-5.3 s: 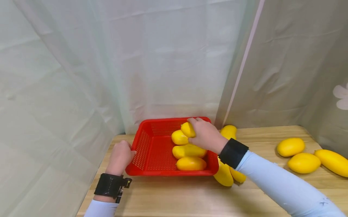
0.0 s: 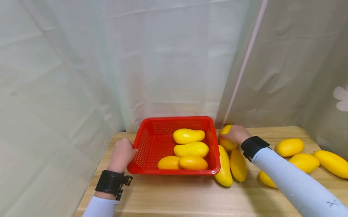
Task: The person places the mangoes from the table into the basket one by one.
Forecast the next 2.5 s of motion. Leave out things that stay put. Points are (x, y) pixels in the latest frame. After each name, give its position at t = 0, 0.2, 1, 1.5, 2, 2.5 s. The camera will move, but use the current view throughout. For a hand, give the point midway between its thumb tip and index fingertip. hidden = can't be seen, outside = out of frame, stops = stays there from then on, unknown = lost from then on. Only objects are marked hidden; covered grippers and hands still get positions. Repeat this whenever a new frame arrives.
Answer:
curved yellow mango: (228, 137) (228, 138) (230, 139) (233, 135) (226, 131) (197, 125)
right hand: (219, 135) (219, 136) (220, 139) (225, 135) (218, 134) (192, 130)

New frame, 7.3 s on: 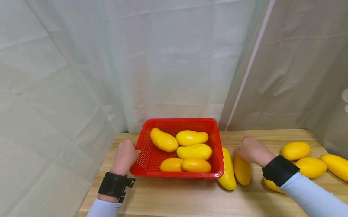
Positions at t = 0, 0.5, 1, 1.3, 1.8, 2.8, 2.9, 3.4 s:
oval orange-yellow mango: (243, 169) (243, 169) (245, 167) (246, 165) (247, 157) (231, 130) (228, 129) (209, 126)
right hand: (233, 153) (235, 167) unknown

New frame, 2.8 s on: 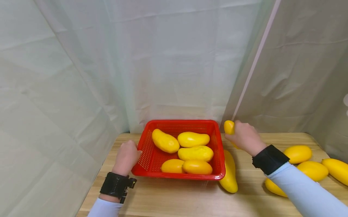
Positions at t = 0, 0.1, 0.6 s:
oval orange-yellow mango: (233, 133) (230, 132) (211, 128)
right hand: (225, 134) (222, 133) (204, 130)

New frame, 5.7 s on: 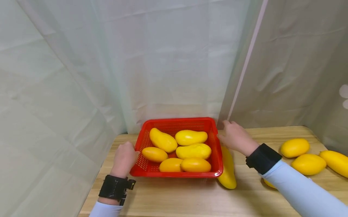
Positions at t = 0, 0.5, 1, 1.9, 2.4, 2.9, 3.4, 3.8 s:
large long yellow mango: (228, 169) (228, 169) (228, 169) (232, 164) (233, 162) (236, 154) (232, 134) (220, 125)
right hand: (214, 130) (224, 153) (219, 160) (219, 162) (222, 160) (225, 153) (225, 135) (214, 124)

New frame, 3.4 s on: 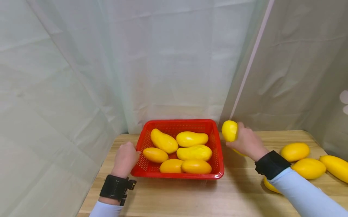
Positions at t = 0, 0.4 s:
large long yellow mango: (233, 136) (221, 126)
right hand: (226, 137) (215, 126)

